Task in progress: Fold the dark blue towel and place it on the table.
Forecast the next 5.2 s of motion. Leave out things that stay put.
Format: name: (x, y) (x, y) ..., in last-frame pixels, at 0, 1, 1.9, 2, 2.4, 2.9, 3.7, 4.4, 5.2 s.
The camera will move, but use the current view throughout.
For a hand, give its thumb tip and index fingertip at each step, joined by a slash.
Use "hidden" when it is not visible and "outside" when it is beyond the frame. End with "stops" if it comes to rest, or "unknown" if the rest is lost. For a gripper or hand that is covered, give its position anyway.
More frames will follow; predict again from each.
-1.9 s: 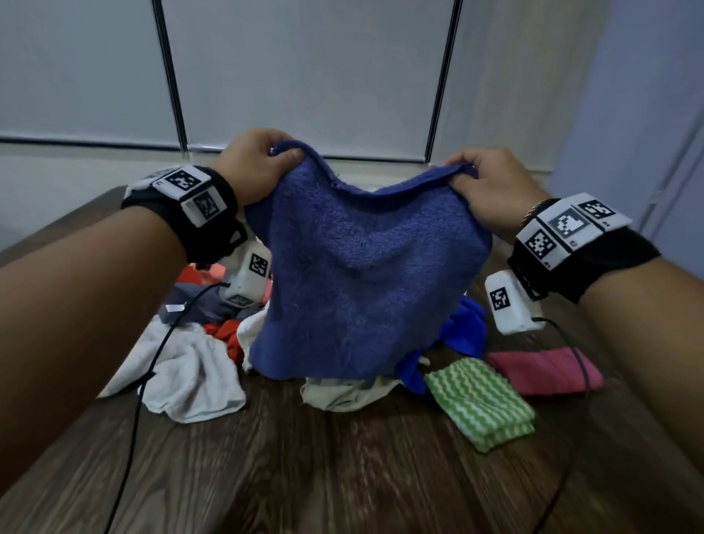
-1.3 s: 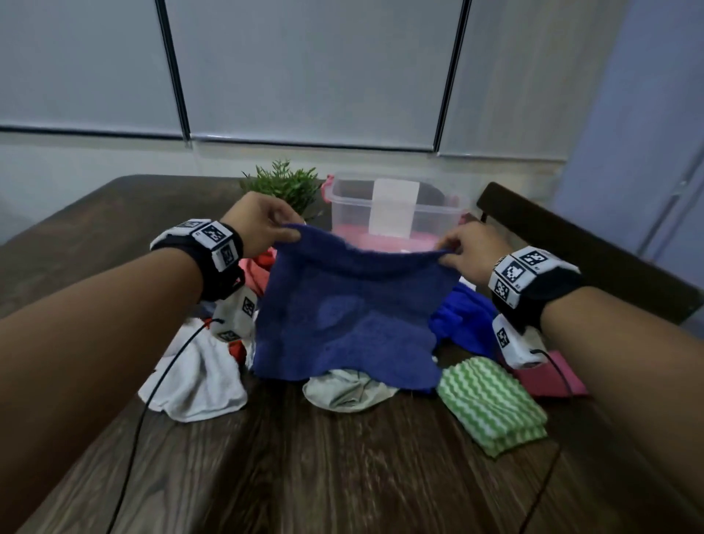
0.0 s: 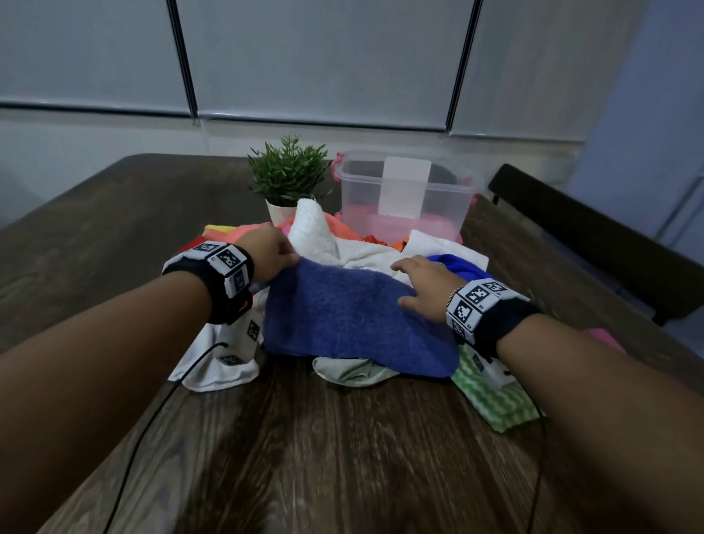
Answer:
dark blue towel: (354, 316) (387, 244) (419, 242) (411, 238) (396, 232) (399, 234) (400, 209) (406, 145) (385, 358)
left hand: (298, 255)/(293, 260) (376, 143)/(367, 134) (367, 165)/(364, 158) (358, 158)/(359, 151) (355, 144)/(358, 124) (370, 137)/(367, 136) (356, 114)/(366, 102) (372, 77)/(375, 75) (345, 353)/(351, 356)
right hand: (397, 301)/(393, 267) (418, 153)/(425, 149) (437, 129)/(458, 128) (447, 127)/(454, 126) (451, 132)/(461, 129) (448, 134)/(452, 122) (463, 105)/(461, 108) (488, 79)/(488, 66) (430, 347)/(430, 352)

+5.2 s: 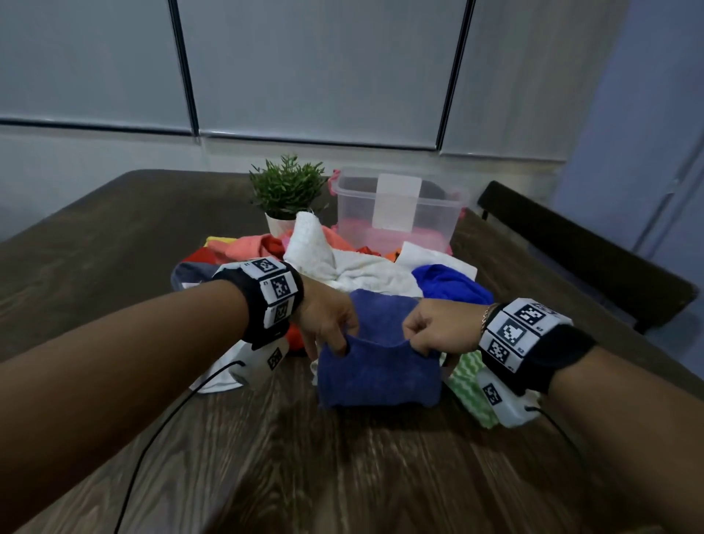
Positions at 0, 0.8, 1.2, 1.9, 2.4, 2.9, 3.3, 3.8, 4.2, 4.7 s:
dark blue towel: (380, 358) (388, 314) (389, 307) (377, 407) (381, 379) (381, 375) (387, 382) (440, 322) (544, 326) (595, 391)
green and white zigzag towel: (473, 388) (473, 388) (473, 388) (473, 388) (473, 388) (473, 388) (473, 388) (473, 388) (473, 388) (523, 377)
left hand: (342, 353)/(347, 356) (348, 299)/(348, 289) (379, 380)/(373, 357) (371, 404)/(366, 399) (365, 364)/(359, 362) (366, 376)/(367, 357) (366, 395)/(368, 367) (396, 316)/(392, 317) (477, 307)/(458, 325) (474, 383)/(492, 388)
right hand: (421, 347)/(421, 352) (415, 302)/(414, 284) (388, 380)/(393, 354) (390, 422)/(392, 411) (397, 368)/(386, 361) (381, 395)/(386, 370) (379, 407)/(381, 374) (405, 314)/(396, 305) (488, 310)/(470, 303) (569, 378)/(556, 375)

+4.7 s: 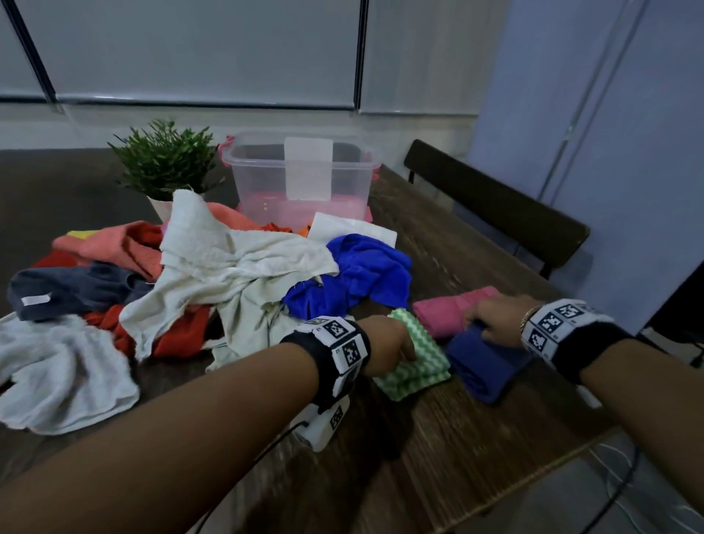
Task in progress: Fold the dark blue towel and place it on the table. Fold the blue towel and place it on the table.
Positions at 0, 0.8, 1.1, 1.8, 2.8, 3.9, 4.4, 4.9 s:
dark blue towel: (486, 361) (468, 334) stops
bright blue towel: (354, 275) (354, 275) (354, 275) (354, 275) (324, 274) (248, 266) (243, 232) (248, 239)
green and white zigzag towel: (416, 358) (415, 341) (411, 341) (399, 340) (374, 350) stops
left hand: (391, 356)/(411, 357) (391, 351)/(414, 331) (392, 341)/(413, 327) (384, 354)/(395, 337) (274, 305)/(273, 313) (220, 165)/(240, 170) (196, 99)/(216, 129) (289, 118)/(273, 114)
right hand: (480, 334)/(469, 333) (456, 322)/(448, 297) (464, 321)/(462, 295) (440, 319)/(435, 299) (327, 313)/(324, 302) (281, 222)/(289, 210) (336, 218)/(340, 219) (284, 168)/(285, 160)

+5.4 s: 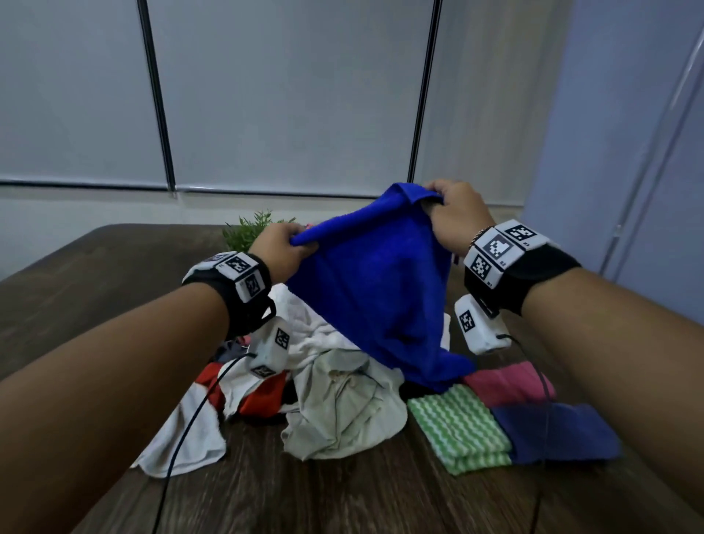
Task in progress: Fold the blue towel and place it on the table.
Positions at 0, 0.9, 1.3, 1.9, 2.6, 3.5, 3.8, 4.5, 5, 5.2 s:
bright blue towel: (383, 281) (361, 234) (365, 245) (375, 220) (357, 270) (356, 248) (368, 294) (350, 306) (348, 330) (347, 329)
left hand: (315, 245)/(316, 249) (267, 144)/(285, 125) (282, 149)/(287, 138) (268, 127)/(275, 114) (305, 183)/(316, 189) (308, 189)/(308, 201) (310, 240)/(322, 242) (300, 246)/(290, 243) (300, 330)/(273, 333) (301, 338)/(278, 338)
right hand: (428, 198)/(414, 202) (469, 146)/(442, 134) (470, 157)/(444, 149) (430, 132)/(420, 119) (443, 187)/(433, 199) (460, 182)/(464, 206) (435, 218)/(441, 226) (410, 263)/(407, 248) (388, 376)/(404, 366) (389, 381)/(394, 370)

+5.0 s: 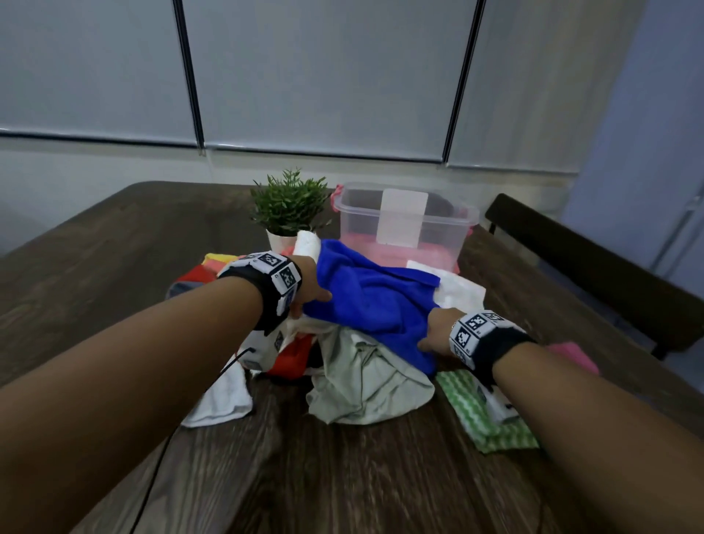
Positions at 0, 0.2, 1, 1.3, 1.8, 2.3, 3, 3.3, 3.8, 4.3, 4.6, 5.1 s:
bright blue towel: (376, 297) (376, 296) (402, 236) (405, 243) (394, 235) (394, 240) (397, 233) (398, 240) (407, 234) (401, 244) (396, 294) (387, 405)
left hand: (327, 294)/(298, 295) (327, 302)/(304, 300) (306, 143)/(309, 138) (304, 140)/(311, 140) (296, 148)/(307, 145) (300, 148)/(300, 144) (296, 158)/(305, 145) (300, 156)/(308, 145) (302, 156)/(308, 148) (304, 151)/(304, 155) (320, 233)/(316, 233) (299, 407)/(310, 420)
right hand: (416, 347)/(433, 338) (417, 352)/(422, 341) (509, 156)/(513, 144) (505, 185)/(497, 181) (497, 194)/(496, 173) (494, 179)/(497, 165) (504, 176)/(507, 160) (506, 178)/(512, 167) (521, 170)/(527, 166) (532, 177)/(522, 178) (515, 261)/(504, 268) (476, 403)/(475, 415)

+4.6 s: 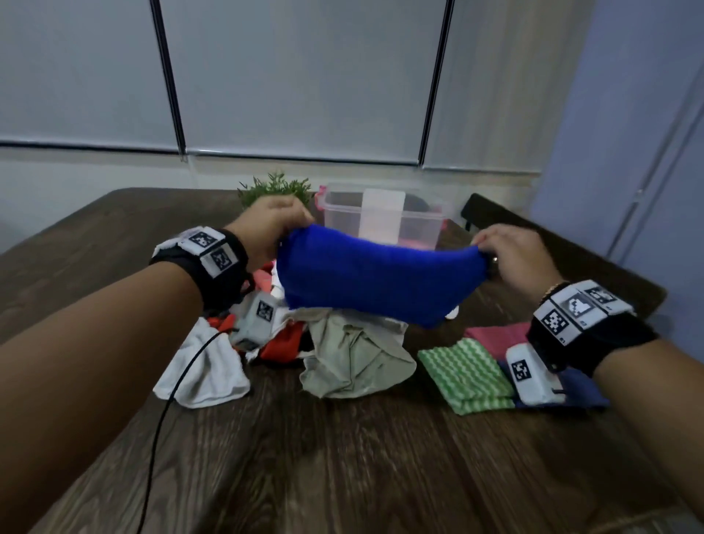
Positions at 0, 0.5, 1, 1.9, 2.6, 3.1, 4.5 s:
bright blue towel: (380, 275) (375, 374) (374, 357) (364, 354) (378, 281) (388, 269) (393, 467)
left hand: (309, 224)/(306, 224) (296, 382)/(307, 392) (300, 315)/(302, 319) (322, 348)/(313, 336) (368, 216)/(378, 170) (376, 252)/(379, 231) (378, 364)/(376, 346)
right hand: (480, 243)/(471, 248) (453, 369)/(452, 378) (448, 318)/(441, 323) (395, 367)/(396, 354) (387, 219)/(391, 192) (401, 201)/(399, 192) (392, 414)/(408, 416)

